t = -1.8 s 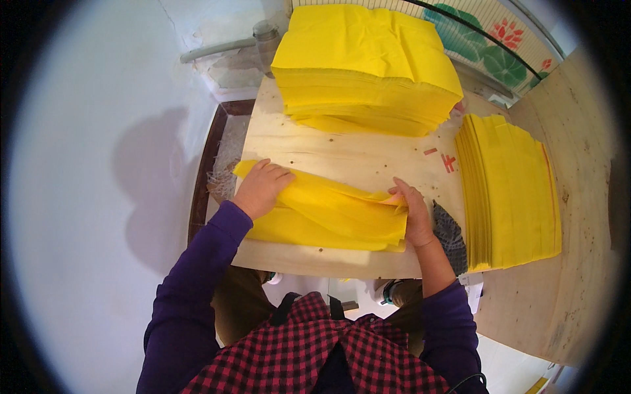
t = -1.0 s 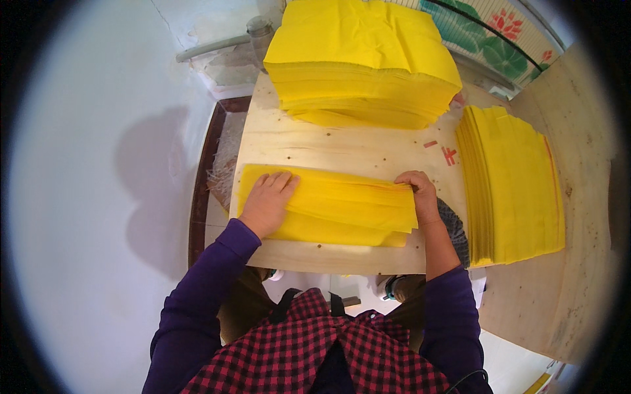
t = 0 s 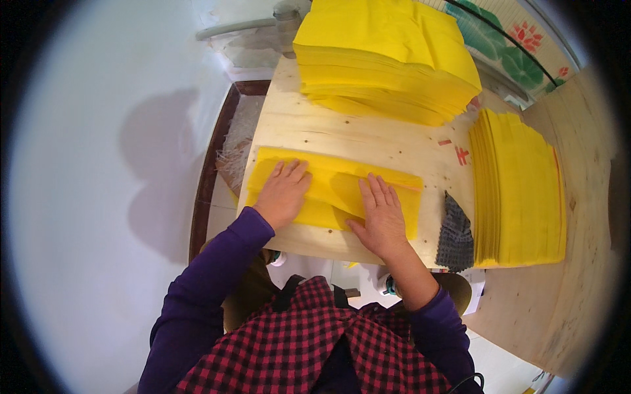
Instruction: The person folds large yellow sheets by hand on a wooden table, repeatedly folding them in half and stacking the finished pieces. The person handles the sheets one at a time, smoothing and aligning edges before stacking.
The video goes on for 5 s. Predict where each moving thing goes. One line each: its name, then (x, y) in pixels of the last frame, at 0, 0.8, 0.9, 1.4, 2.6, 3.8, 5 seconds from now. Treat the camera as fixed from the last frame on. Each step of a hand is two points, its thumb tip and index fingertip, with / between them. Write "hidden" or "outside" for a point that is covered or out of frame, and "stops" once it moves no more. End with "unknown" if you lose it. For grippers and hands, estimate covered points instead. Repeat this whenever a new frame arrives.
left hand: (298, 195)/(307, 175) (293, 202)/(306, 162) (293, 204)/(304, 165) (297, 216)/(298, 176) (281, 181)/(280, 164) (278, 182)/(279, 157) (277, 181)/(281, 165)
right hand: (353, 220)/(364, 179) (361, 196)/(354, 171) (361, 197)/(353, 172) (385, 203)/(401, 174) (428, 190)/(432, 178) (414, 186)/(426, 168) (376, 196)/(384, 167)

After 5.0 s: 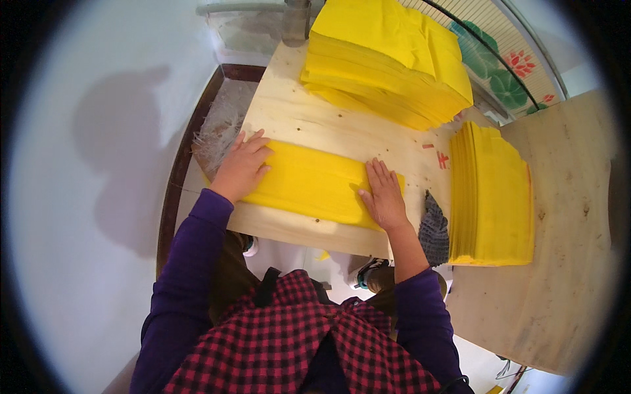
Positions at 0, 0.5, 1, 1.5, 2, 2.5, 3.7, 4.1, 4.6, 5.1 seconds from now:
folded yellow sheets: (319, 185) (315, 181) (318, 182) (322, 188) (319, 184) (321, 185) (318, 184) (321, 167) (444, 129) (444, 145)
left hand: (265, 167)/(271, 151) (344, 181)/(341, 151) (326, 178)/(324, 149) (299, 168)/(292, 138) (270, 156)/(257, 127) (281, 159)/(265, 133) (247, 159)/(225, 133) (234, 162)/(198, 139) (420, 159)/(422, 124) (422, 173)/(422, 139)
right hand: (361, 190)/(370, 163) (360, 194)/(371, 166) (340, 185)/(353, 156) (359, 184)/(387, 165) (366, 183)/(395, 166) (367, 183)/(395, 166) (316, 169)/(319, 152) (340, 165)/(346, 150) (443, 178)/(454, 153) (433, 182)/(433, 166)

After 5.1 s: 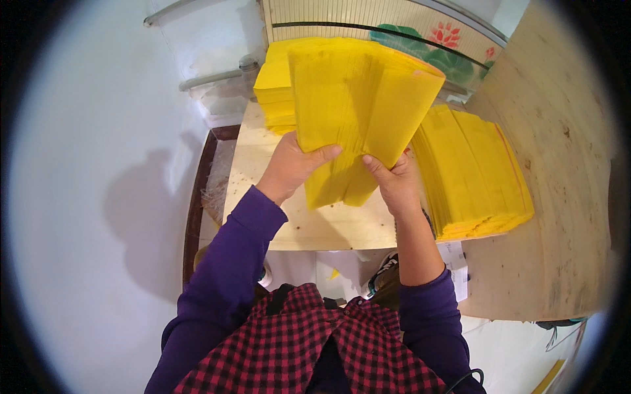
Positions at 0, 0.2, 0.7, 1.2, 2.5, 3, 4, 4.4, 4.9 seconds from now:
folded yellow sheets: (355, 130) (342, 155) (347, 162) (336, 183) (342, 211) stops
left hand: (336, 154)/(335, 133) (336, 174)/(335, 159) (339, 180)/(336, 169) (320, 194)/(327, 189) (363, 206)/(367, 188) (358, 202)/(360, 182) (350, 162)/(344, 141) (378, 168)/(378, 162) (441, 200)/(436, 207)
right hand: (363, 162)/(360, 151) (354, 178)/(352, 169) (352, 186)/(350, 180) (350, 200)/(348, 193) (355, 225)/(364, 202) (342, 239)/(361, 211) (362, 267)/(369, 242) (465, 232)/(474, 223) (484, 207)/(488, 208)

